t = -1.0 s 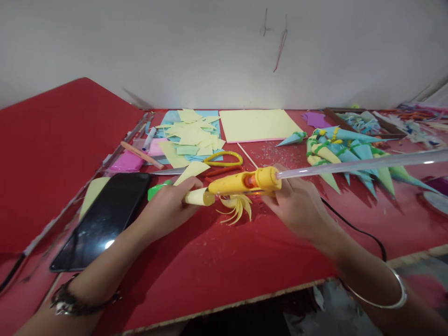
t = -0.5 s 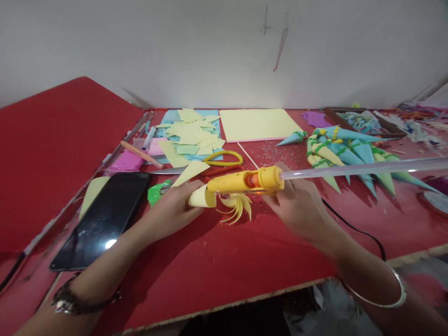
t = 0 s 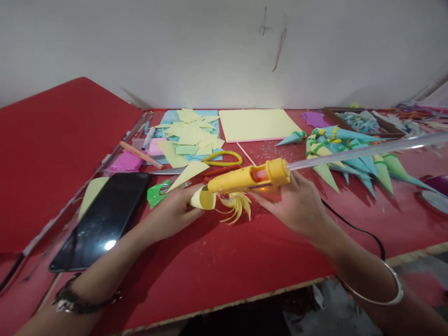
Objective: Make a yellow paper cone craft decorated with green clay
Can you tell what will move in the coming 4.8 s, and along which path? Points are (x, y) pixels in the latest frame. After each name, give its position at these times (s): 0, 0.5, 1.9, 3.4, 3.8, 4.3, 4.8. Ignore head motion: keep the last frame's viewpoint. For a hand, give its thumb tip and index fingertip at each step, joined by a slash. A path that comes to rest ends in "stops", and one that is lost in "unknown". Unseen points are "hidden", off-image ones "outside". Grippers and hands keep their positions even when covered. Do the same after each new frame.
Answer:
yellow hot glue gun: (251, 176) (250, 174) (250, 178) (288, 149) stops
yellow paper cone: (201, 199) (199, 194) (197, 192) (200, 184) (204, 190) (200, 193) hidden
left hand: (206, 202)/(211, 204) (200, 199)/(203, 203) (199, 200)/(200, 202) (196, 194)/(200, 180) (198, 199)/(207, 179) (209, 203)/(212, 185) (220, 219)/(223, 185)
right hand: (251, 191)/(262, 174) (256, 188)/(263, 171) (259, 186)/(263, 174) (295, 171)/(303, 173) (233, 197)/(227, 198) (233, 201)/(228, 204) (239, 199)/(236, 203)

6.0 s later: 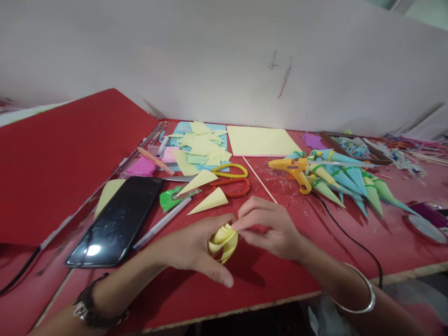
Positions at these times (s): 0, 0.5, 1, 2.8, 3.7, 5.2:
yellow fringed paper swirl: (224, 241) (223, 225) (222, 222) (224, 225) (230, 227) (237, 220)
left hand: (233, 286)/(233, 245) (228, 240)/(235, 227) (227, 231)/(232, 214) (233, 232)/(235, 219) (237, 235)/(242, 227) (239, 224)/(235, 227)
right hand: (240, 232)/(234, 235) (238, 233)/(229, 219) (225, 241)/(218, 222) (222, 238)/(215, 222) (227, 245)/(230, 226) (228, 232)/(219, 225)

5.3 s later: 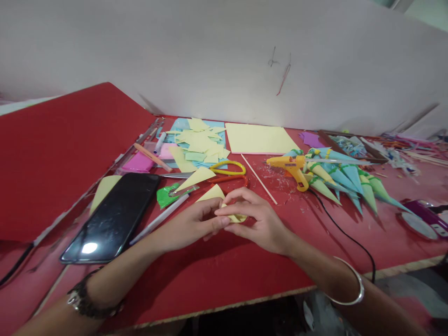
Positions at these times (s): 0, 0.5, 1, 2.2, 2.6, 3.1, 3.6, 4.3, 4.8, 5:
yellow paper cone: (212, 193) (212, 193) (218, 189) (221, 199) (220, 197) (221, 202) (220, 202) (219, 204) stops
yellow fringed paper swirl: (234, 216) (234, 208) (235, 204) (241, 195) (241, 195) (240, 196) (240, 197) (231, 200) (238, 209) (237, 207)
left hand: (235, 220)/(231, 223) (230, 213)/(227, 219) (228, 208)/(225, 205) (221, 208)/(221, 193) (219, 207)/(218, 173) (221, 211)/(219, 171) (218, 207)/(220, 172) (218, 209)/(222, 176) (221, 211)/(227, 181) (222, 211)/(227, 181)
right hand: (226, 228)/(215, 219) (229, 220)/(221, 211) (231, 215)/(224, 208) (241, 203)/(240, 196) (241, 202)/(241, 194) (241, 205)/(240, 197) (238, 208)/(235, 202) (239, 215)/(230, 215) (234, 218)/(231, 213) (235, 214)/(230, 209)

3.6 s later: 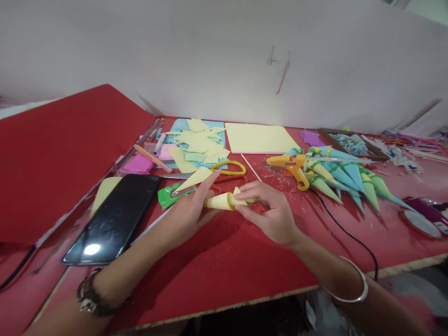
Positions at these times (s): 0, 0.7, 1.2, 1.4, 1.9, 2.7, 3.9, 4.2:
yellow paper cone: (220, 202) (219, 204) (221, 208) (222, 206) (221, 204) (217, 204) (212, 203) (215, 216)
yellow fringed paper swirl: (240, 197) (232, 200) (238, 209) (238, 206) (236, 204) (233, 206) (222, 197) (228, 212)
left hand: (218, 207)/(220, 172) (218, 209)/(222, 176) (221, 211)/(227, 181) (222, 211)/(227, 181) (219, 209)/(226, 179) (214, 207)/(223, 180) (221, 214)/(230, 190) (219, 227)/(235, 207)
right hand: (239, 208)/(235, 202) (240, 215)/(231, 215) (234, 217)/(232, 213) (235, 214)/(231, 209) (241, 208)/(229, 202) (246, 209)/(241, 208) (240, 219)/(239, 190) (240, 218)/(235, 210)

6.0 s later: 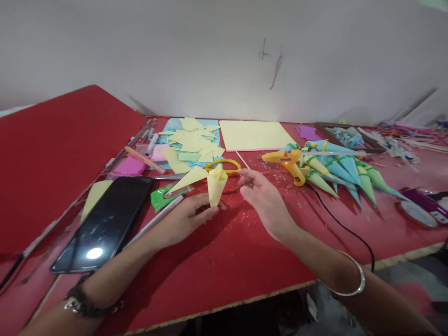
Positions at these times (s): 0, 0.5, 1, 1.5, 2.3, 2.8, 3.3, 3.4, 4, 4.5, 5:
yellow paper cone: (216, 189) (223, 196) (220, 203) (226, 194) (233, 193) (233, 195) (229, 191) (229, 191) (227, 194) (226, 197) (224, 199)
yellow fringed paper swirl: (218, 173) (228, 185) (221, 194) (226, 178) (239, 176) (238, 184) (232, 177) (232, 177) (218, 194) (216, 200) (211, 198)
left hand: (220, 208)/(224, 211) (224, 215)/(233, 214) (219, 218)/(236, 211) (232, 217)/(239, 219) (232, 219)/(233, 222) (231, 218)/(232, 221) (229, 213)/(231, 216) (228, 212)/(231, 216) (202, 196)/(201, 178) (204, 202)/(210, 200) (199, 195)/(205, 196)
right hand: (240, 189)/(238, 174) (219, 211)/(216, 198) (219, 214)/(215, 203) (225, 206)/(216, 208) (229, 201)/(225, 194) (228, 205)/(224, 195) (224, 207)/(220, 205) (224, 207)/(219, 205) (231, 201)/(227, 195) (228, 205)/(225, 201) (225, 208)/(225, 212)

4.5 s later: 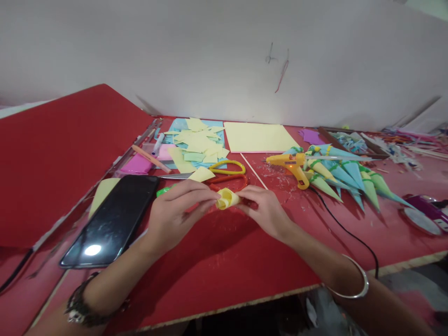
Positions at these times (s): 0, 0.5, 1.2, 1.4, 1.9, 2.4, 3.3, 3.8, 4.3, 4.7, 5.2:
yellow paper cone: (231, 198) (229, 200) (223, 199) (218, 192) (223, 194) (223, 197) (230, 208) (236, 199) (225, 198) (220, 193) (220, 193)
yellow fringed paper swirl: (222, 200) (218, 198) (223, 180) (216, 174) (229, 177) (232, 180) (238, 197) (255, 189) (235, 181) (227, 177) (229, 178)
left hand: (211, 202)/(217, 200) (207, 194)/(213, 196) (233, 213)/(235, 195) (232, 206)/(235, 203) (233, 208)/(224, 220) (234, 213)/(232, 215) (235, 221)/(236, 212) (235, 216)/(226, 232) (231, 208)/(223, 227) (219, 199)/(219, 221) (221, 199)/(217, 223)
right hand: (233, 205)/(230, 202) (230, 208)/(230, 212) (219, 222)/(223, 231) (220, 222)/(220, 226) (240, 200)/(231, 186) (245, 198)/(235, 191) (229, 219)/(228, 199) (243, 199)/(250, 165) (240, 205)/(237, 181) (242, 201)/(229, 187) (244, 204)/(231, 190)

